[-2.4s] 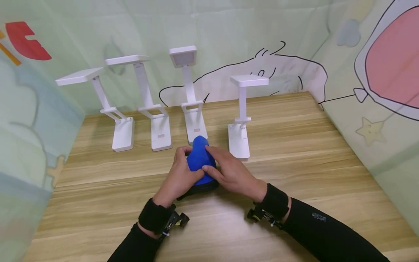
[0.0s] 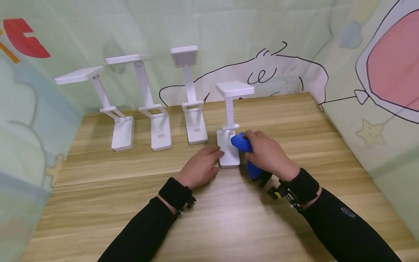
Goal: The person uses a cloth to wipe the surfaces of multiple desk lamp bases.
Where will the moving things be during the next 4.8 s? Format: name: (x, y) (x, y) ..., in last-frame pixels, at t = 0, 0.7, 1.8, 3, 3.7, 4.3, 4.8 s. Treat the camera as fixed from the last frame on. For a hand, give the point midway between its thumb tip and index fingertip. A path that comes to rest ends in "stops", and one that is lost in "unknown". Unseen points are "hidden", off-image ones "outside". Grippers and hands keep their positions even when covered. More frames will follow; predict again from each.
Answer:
blue cloth with black edge: (247, 150) (236, 147) (229, 146) (235, 148) (245, 144) (241, 150) (241, 157)
right hand: (247, 145) (238, 148) (232, 146) (235, 149) (236, 129) (238, 135) (240, 144)

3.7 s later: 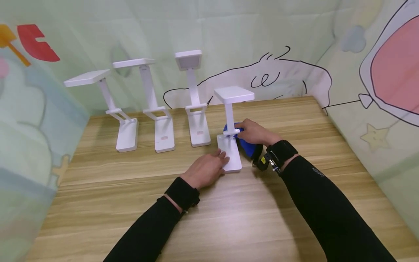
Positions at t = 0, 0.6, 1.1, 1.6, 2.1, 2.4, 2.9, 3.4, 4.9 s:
blue cloth with black edge: (247, 146) (244, 152) (243, 160) (232, 150) (231, 149) (232, 152) (231, 151) (231, 149) (230, 157)
left hand: (231, 164) (231, 164) (229, 164) (228, 164) (228, 164) (226, 164) (223, 161) stops
right hand: (239, 132) (240, 137) (243, 146) (234, 150) (233, 149) (233, 153) (233, 152) (233, 150) (233, 158)

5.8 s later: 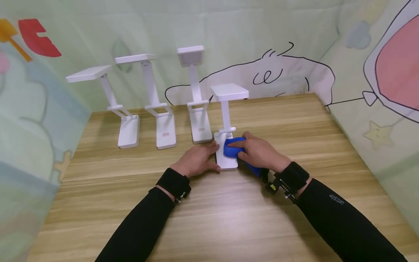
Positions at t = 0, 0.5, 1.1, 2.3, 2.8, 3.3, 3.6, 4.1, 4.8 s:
blue cloth with black edge: (234, 151) (234, 164) (234, 158) (239, 153) (244, 150) (250, 166) (253, 169) (231, 163) (227, 173)
right hand: (238, 150) (237, 163) (235, 157) (239, 152) (245, 133) (244, 150) (245, 151) (232, 162) (231, 178)

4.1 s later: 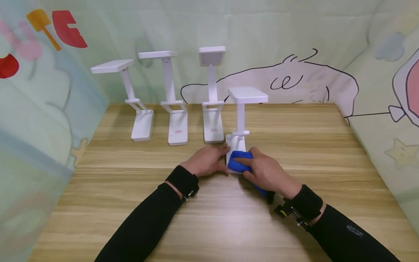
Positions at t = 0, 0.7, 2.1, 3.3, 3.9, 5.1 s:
blue cloth with black edge: (242, 167) (237, 177) (263, 155) (270, 191) (231, 167) (222, 164)
right hand: (243, 166) (241, 182) (258, 138) (259, 173) (240, 154) (241, 161)

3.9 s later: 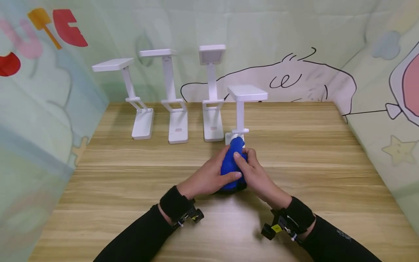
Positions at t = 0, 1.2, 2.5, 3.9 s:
blue cloth with black edge: (232, 164) (222, 162) (221, 171) (221, 174)
white folding desk lamp: (240, 125) (241, 126) (240, 126) (252, 104)
left hand: (241, 156) (226, 151) (226, 164) (229, 167)
right hand: (241, 152) (241, 159) (244, 159) (252, 138)

